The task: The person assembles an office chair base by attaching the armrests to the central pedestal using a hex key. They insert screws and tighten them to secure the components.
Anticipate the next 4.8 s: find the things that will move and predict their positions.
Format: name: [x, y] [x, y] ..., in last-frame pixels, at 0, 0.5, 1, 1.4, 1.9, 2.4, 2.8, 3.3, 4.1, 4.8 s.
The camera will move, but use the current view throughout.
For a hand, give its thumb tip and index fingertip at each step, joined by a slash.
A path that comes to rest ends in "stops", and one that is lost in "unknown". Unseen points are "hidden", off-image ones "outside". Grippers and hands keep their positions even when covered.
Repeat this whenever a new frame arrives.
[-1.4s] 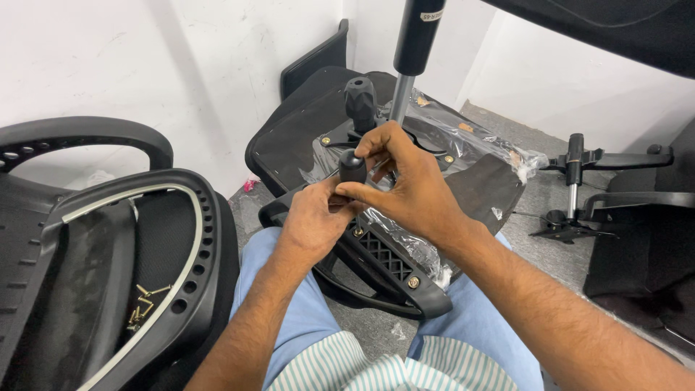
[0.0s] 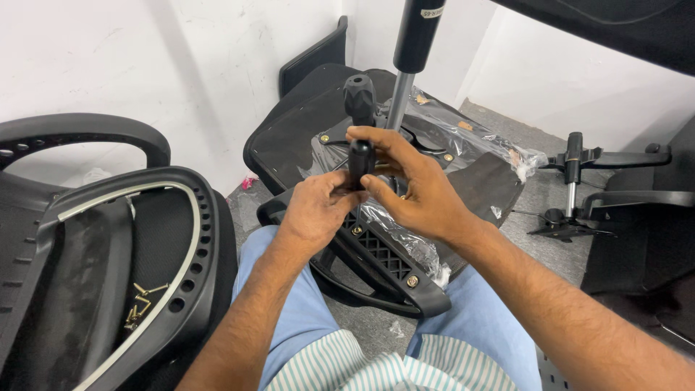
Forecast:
right hand: [361, 184]/[353, 133] [346, 180]/[360, 137] [357, 180]/[370, 137] [362, 179]/[359, 138] [362, 179]/[360, 138] [366, 177]/[368, 138] [362, 176]/[373, 140] [367, 178]/[358, 139] [368, 182]/[357, 142] [359, 182]/[363, 143]

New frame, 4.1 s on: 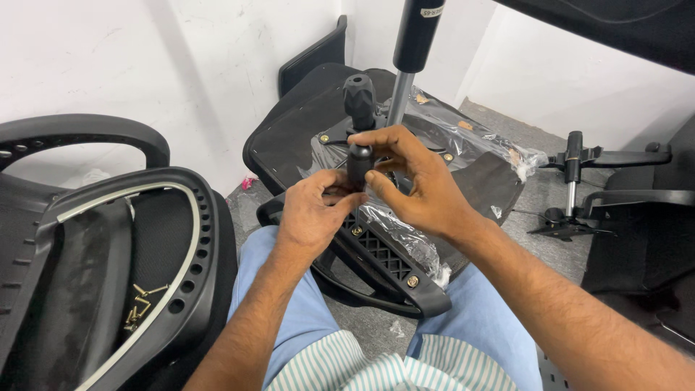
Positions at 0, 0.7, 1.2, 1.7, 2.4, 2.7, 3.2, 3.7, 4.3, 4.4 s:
right hand: [370, 181]/[358, 141] [360, 181]/[364, 142] [361, 185]/[365, 144] [369, 183]/[354, 140] [353, 182]/[365, 142] [367, 182]/[362, 138] [371, 181]/[361, 138] [354, 179]/[366, 143] [351, 174]/[377, 143] [352, 175]/[372, 139]

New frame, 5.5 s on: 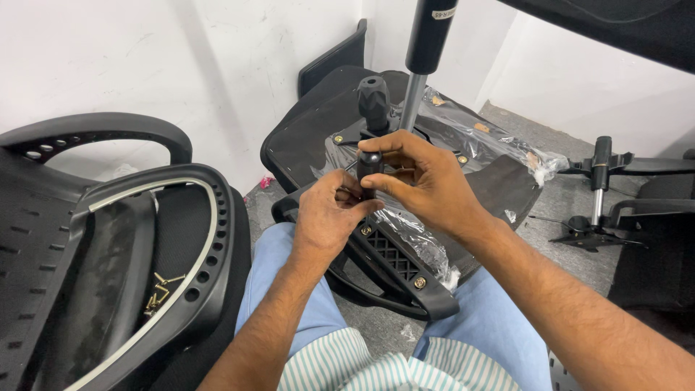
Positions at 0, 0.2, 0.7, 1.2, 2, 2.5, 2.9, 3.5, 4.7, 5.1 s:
black-handled hex screwdriver: [369, 175] [367, 176] [369, 172] [366, 178] [368, 176] [359, 177] [353, 180] [354, 175] [362, 178] [359, 179]
left hand: [382, 204]/[362, 195] [380, 203]/[362, 192] [374, 203]/[364, 189] [319, 220]/[335, 236] [357, 220]/[352, 239] [359, 220]/[360, 235] [355, 218]/[359, 232] [354, 220]/[359, 236] stops
right hand: [368, 183]/[363, 148] [361, 187]/[363, 153] [373, 183]/[365, 135] [367, 186]/[357, 148] [373, 183]/[357, 144] [350, 194]/[353, 153] [354, 190]/[341, 146] [352, 186]/[353, 143] [355, 184]/[357, 143] [360, 192]/[354, 146]

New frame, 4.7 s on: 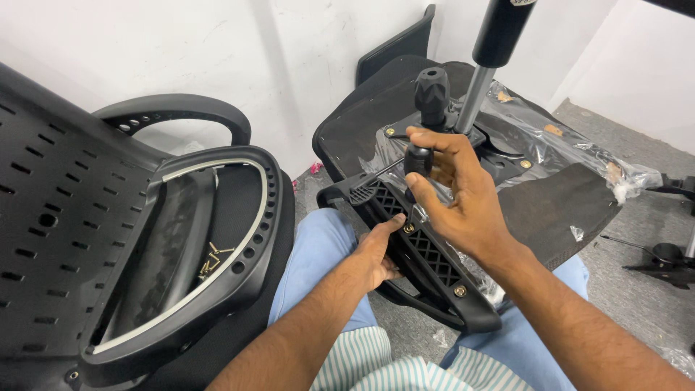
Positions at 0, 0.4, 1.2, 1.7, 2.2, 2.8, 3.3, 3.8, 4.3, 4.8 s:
black-handled hex screwdriver: [417, 173] [412, 174] [416, 172] [406, 177] [418, 172] [425, 158] [426, 164] [429, 164] [423, 171] [422, 173]
right hand: [409, 178]/[416, 137] [413, 187]/[412, 139] [411, 175]/[416, 137] [409, 179]/[393, 143] [403, 177]/[411, 135] [425, 170]/[428, 117] [431, 176]/[424, 128] [445, 174]/[428, 127] [438, 182]/[417, 141] [437, 183]/[417, 144]

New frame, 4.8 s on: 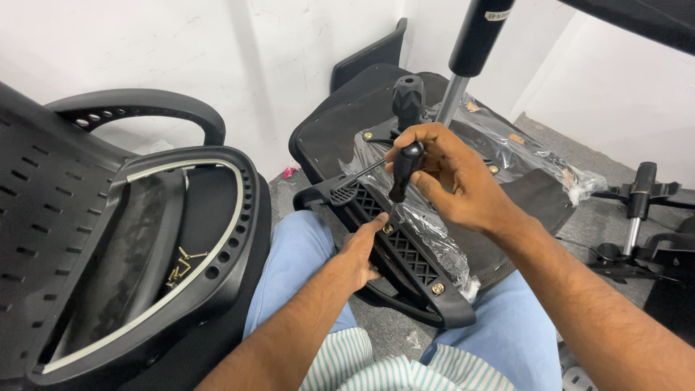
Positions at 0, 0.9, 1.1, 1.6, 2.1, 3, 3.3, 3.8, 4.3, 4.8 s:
black-handled hex screwdriver: [404, 172] [400, 174] [390, 178] [399, 173] [397, 182] [402, 178] [398, 181] [402, 178] [410, 176] [407, 175]
left hand: [385, 214]/[377, 233] [386, 215]/[390, 231] [386, 215]/[392, 230] [388, 215]/[391, 227] [389, 215]/[392, 229] [389, 216]/[387, 229] [390, 216]/[389, 230] [390, 216]/[392, 231] [392, 216]/[387, 229] [390, 216]/[396, 229]
right hand: [418, 182]/[399, 143] [395, 181]/[391, 149] [382, 186]/[381, 151] [383, 171]/[397, 135] [406, 191]/[393, 149] [400, 194]/[401, 151] [397, 198]/[389, 154] [398, 190]/[393, 146] [397, 185]/[407, 144] [410, 185]/[399, 145]

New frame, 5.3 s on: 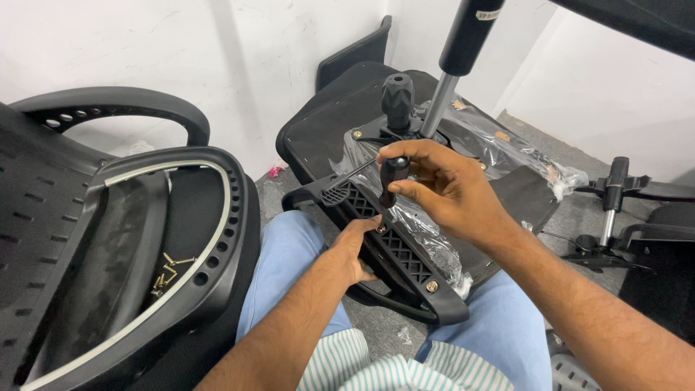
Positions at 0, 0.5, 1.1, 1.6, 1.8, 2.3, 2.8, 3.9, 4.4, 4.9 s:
black-handled hex screwdriver: [392, 182] [390, 186] [401, 180] [390, 185] [384, 192] [388, 184] [386, 183] [392, 176] [430, 184] hidden
left hand: [379, 217]/[382, 230] [380, 217]/[380, 231] [381, 218]/[378, 231] [381, 216]/[379, 230] [380, 217]/[380, 230] [378, 216]/[380, 230] [382, 217]/[377, 231] [382, 215]/[383, 227] [382, 215]/[379, 224] [361, 193]/[358, 200]
right hand: [394, 190]/[384, 153] [387, 194]/[384, 155] [391, 185]/[403, 145] [394, 195]/[384, 151] [389, 206]/[381, 164] [381, 195]/[390, 153] [391, 201]/[388, 150] [387, 187]/[392, 142] [425, 195]/[413, 152] [391, 286]/[411, 236]

